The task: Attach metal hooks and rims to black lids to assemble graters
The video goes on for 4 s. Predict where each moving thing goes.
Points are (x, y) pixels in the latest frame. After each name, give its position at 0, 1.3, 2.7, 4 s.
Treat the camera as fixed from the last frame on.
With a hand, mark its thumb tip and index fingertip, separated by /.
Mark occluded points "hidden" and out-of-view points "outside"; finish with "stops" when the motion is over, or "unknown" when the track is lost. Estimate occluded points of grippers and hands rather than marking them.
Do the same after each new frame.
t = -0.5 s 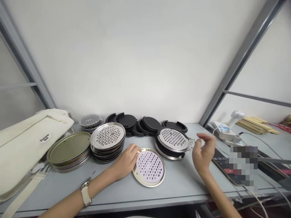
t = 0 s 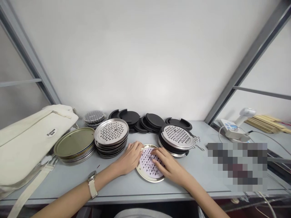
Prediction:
shiny gold round metal tray: (151, 163) (152, 163) (143, 165) (149, 171)
thin spiked metal insert disc: (151, 163) (152, 165) (143, 163) (149, 169)
left hand: (142, 151)/(146, 151) (149, 168)/(158, 159) (133, 150)/(141, 149) (140, 152)/(143, 149)
right hand: (155, 160)/(151, 157) (165, 150)/(161, 154) (159, 155)/(156, 155) (155, 163)/(149, 158)

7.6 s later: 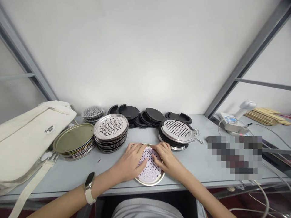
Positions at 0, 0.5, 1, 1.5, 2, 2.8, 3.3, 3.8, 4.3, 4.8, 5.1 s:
left hand: (147, 159)/(150, 150) (144, 163)/(149, 153) (143, 160)/(149, 151) (140, 163)/(147, 156) (138, 162)/(141, 162) (143, 162)/(149, 155) (143, 162)/(150, 152) (142, 161)/(149, 150) (136, 151)/(143, 147) (141, 132)/(146, 132) (123, 135)/(130, 131)
right hand: (154, 155)/(151, 152) (154, 155)/(150, 154) (154, 155)/(149, 152) (158, 155)/(148, 150) (159, 156)/(150, 152) (156, 155)/(150, 157) (155, 155)/(152, 160) (155, 155)/(151, 158) (158, 153)/(153, 154) (153, 168)/(144, 163) (153, 163)/(145, 159)

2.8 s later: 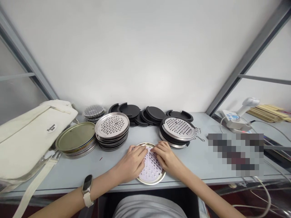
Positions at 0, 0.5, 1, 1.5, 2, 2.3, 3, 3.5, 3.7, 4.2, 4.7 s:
shiny gold round metal tray: (150, 163) (149, 163) (149, 162) (150, 160) (149, 160) (152, 157) (155, 157) (155, 157) (155, 157) (155, 157) (152, 155)
thin spiked metal insert disc: (149, 163) (149, 163) (149, 162) (149, 159) (148, 159) (150, 156) (150, 155) (150, 155) hidden hidden hidden
perforated silver metal lid: (112, 125) (112, 125) (112, 125) (112, 125) (112, 125) (112, 125) (113, 125) (115, 116) (147, 147) (150, 153) (148, 154)
left hand: (144, 159)/(151, 153) (144, 160)/(151, 150) (143, 159)/(151, 148) (137, 149)/(144, 145) (142, 130)/(147, 130) (124, 133)/(131, 129) (115, 131)/(115, 132) (95, 114)/(95, 114) (133, 133)/(130, 134) (136, 143)/(133, 143) (140, 149)/(136, 142)
right hand: (158, 152)/(151, 154) (156, 153)/(153, 158) (156, 153)/(152, 156) (159, 151)/(154, 152) (154, 165)/(145, 160) (154, 161)/(147, 157) (155, 160)/(147, 157) (158, 157)/(154, 143) (166, 151)/(162, 139) (163, 143)/(161, 138) (162, 145)/(161, 144)

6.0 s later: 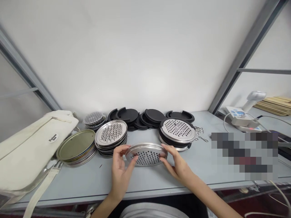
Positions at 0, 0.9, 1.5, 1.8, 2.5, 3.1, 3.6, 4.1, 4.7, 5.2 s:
shiny gold round metal tray: (146, 153) (145, 157) (146, 155) (144, 155) (150, 158) (149, 153) (143, 151) stops
perforated silver metal lid: (146, 157) (145, 163) (146, 161) (144, 158) (151, 156) (149, 150) (144, 149) stops
black round plastic holder with rim: (180, 117) (180, 117) (180, 117) (180, 117) (180, 117) (180, 117) (180, 117) (180, 116) (185, 116) (186, 128)
left hand: (135, 156)/(127, 147) (143, 164)/(139, 160) (141, 162)/(137, 156) (135, 156)/(132, 152) (140, 153)/(142, 154) (142, 154)/(144, 159) (140, 153)/(140, 156) (139, 153)/(138, 157) (139, 153)/(138, 156) (133, 153)/(137, 155)
right hand: (163, 158)/(162, 144) (162, 163)/(155, 154) (162, 160)/(155, 155) (158, 163)/(158, 151) (166, 145)/(166, 163) (162, 148)/(175, 165) (189, 140)/(191, 153) (190, 116)/(194, 121) (194, 116)/(196, 120) unknown

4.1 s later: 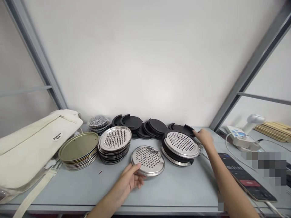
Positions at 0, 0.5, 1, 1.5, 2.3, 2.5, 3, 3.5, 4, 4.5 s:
shiny gold round metal tray: (148, 163) (148, 163) (148, 162) (142, 158) (150, 165) (151, 172) (149, 174) (149, 182) (151, 183) (151, 179)
perforated silver metal lid: (148, 160) (148, 161) (148, 159) (142, 155) (150, 163) (151, 171) (149, 172) (149, 180) (151, 181) (151, 177)
black round plastic holder with rim: (183, 130) (187, 130) (188, 143) (192, 169) (178, 184) (170, 177) (163, 177) (163, 180) (162, 180) (159, 177)
left hand: (142, 164)/(139, 167) (142, 163)/(140, 166) (136, 163)/(139, 165) (130, 161)/(134, 161) (135, 166)/(139, 162) (136, 167)/(139, 168) (141, 166)/(138, 161) (138, 169)/(134, 182) (140, 171)/(130, 188) (140, 169)/(134, 183)

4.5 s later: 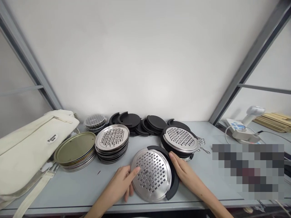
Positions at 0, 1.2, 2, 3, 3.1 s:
shiny gold round metal tray: (151, 176) (150, 172) (149, 168) stops
perforated silver metal lid: (151, 174) (150, 170) (149, 167) stops
black round plastic holder with rim: (159, 173) (156, 171) (155, 168) stops
left hand: (139, 166)/(133, 180) (138, 161)/(131, 176) (137, 161)/(133, 173) (137, 162)/(135, 175) (137, 162)/(135, 175)

